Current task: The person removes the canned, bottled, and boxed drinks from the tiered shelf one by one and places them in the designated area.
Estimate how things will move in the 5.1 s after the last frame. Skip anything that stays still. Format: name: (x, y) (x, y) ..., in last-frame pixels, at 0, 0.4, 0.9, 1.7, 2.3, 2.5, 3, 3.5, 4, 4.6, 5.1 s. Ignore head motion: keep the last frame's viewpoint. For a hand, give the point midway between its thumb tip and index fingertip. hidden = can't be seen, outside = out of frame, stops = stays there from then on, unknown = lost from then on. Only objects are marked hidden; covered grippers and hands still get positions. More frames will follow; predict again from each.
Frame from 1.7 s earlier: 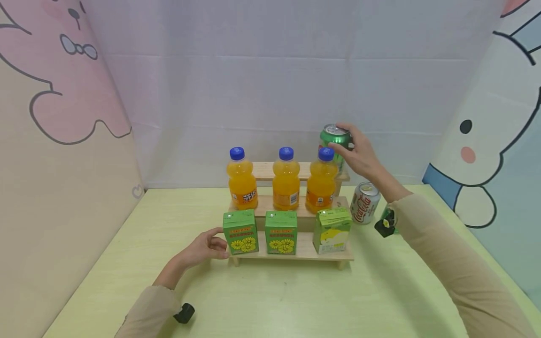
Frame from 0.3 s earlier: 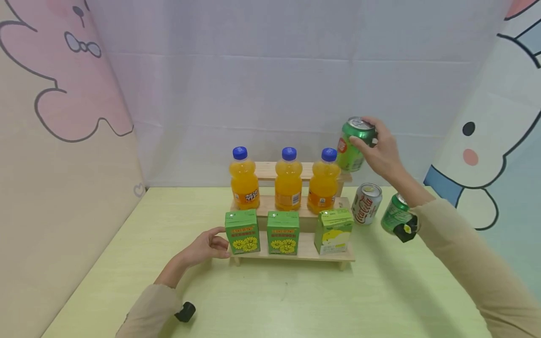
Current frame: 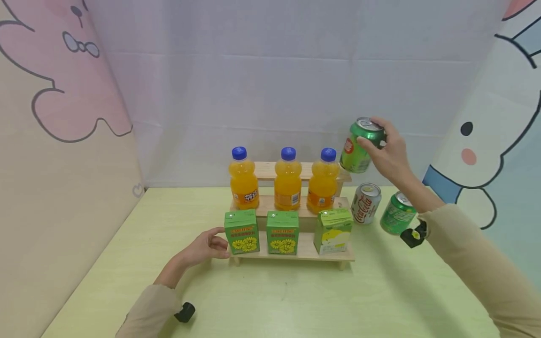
green soda can with red logo: (361, 146) (370, 150) (379, 158) (400, 167) (428, 177) (438, 180) (453, 193) (447, 210) (441, 219) (437, 223) (437, 226)
right hand: (363, 128) (376, 131) (386, 140) (407, 151) (435, 161) (446, 164) (465, 178) (459, 195) (452, 205) (447, 211) (445, 214)

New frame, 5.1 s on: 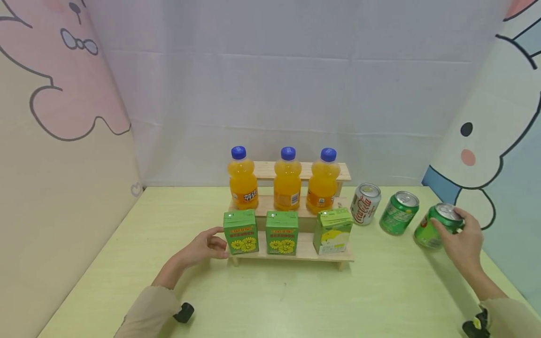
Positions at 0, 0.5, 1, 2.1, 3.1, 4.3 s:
right hand: (445, 215) (444, 218) (444, 218) (442, 193) (375, 161) (323, 161)

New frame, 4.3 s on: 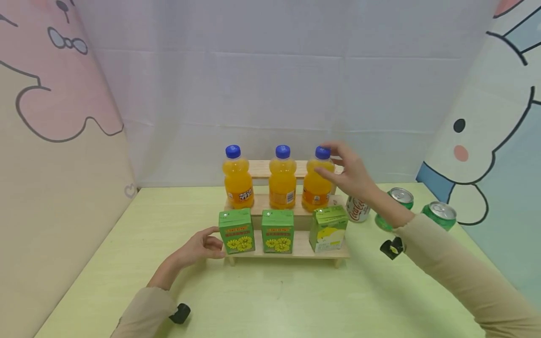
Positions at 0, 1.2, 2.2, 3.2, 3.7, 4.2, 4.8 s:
orange soda bottle with blue cap: (319, 180) (320, 176) (350, 166) (366, 180) (369, 187) (368, 200) (365, 211)
right hand: (318, 158) (324, 146) (357, 136) (373, 151) (379, 160) (377, 176) (372, 187)

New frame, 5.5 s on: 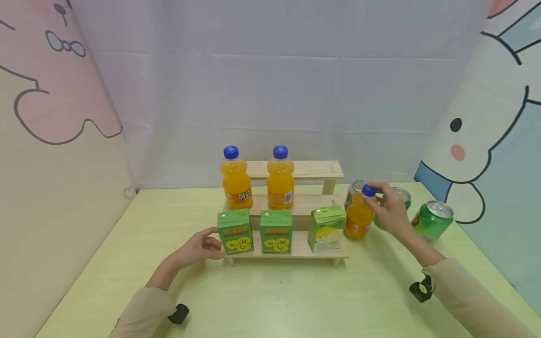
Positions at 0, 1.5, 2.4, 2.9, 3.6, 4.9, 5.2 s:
right hand: (364, 192) (363, 194) (343, 173) (319, 162) (285, 154) (275, 155) (276, 155)

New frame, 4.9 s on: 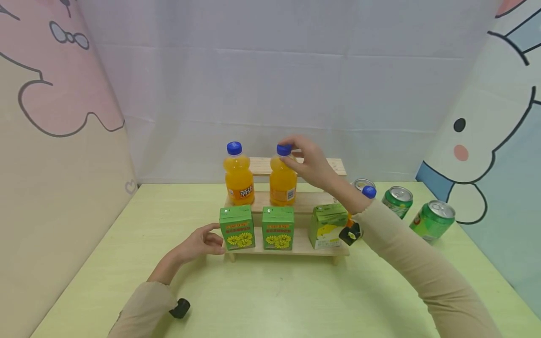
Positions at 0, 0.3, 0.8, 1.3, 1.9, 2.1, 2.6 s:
orange soda bottle with blue cap: (283, 177) (283, 178) (284, 177) (292, 174) (307, 168) (309, 167) (323, 166)
right hand: (279, 152) (279, 152) (281, 153) (289, 147) (307, 140) (310, 139) (325, 136)

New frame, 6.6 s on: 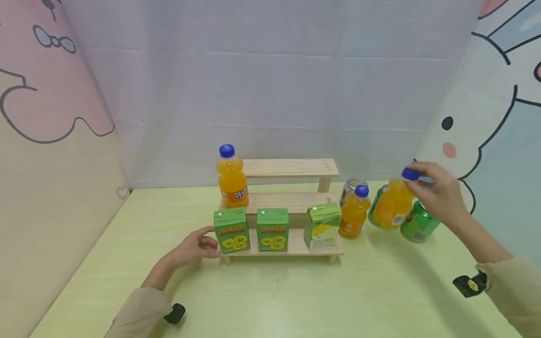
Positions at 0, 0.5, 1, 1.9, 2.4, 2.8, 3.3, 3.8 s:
orange soda bottle with blue cap: (395, 202) (391, 210) (387, 216) (385, 222) stops
right hand: (407, 176) (401, 186) (397, 194) (395, 200) (394, 201) (394, 200) (392, 191) (372, 174)

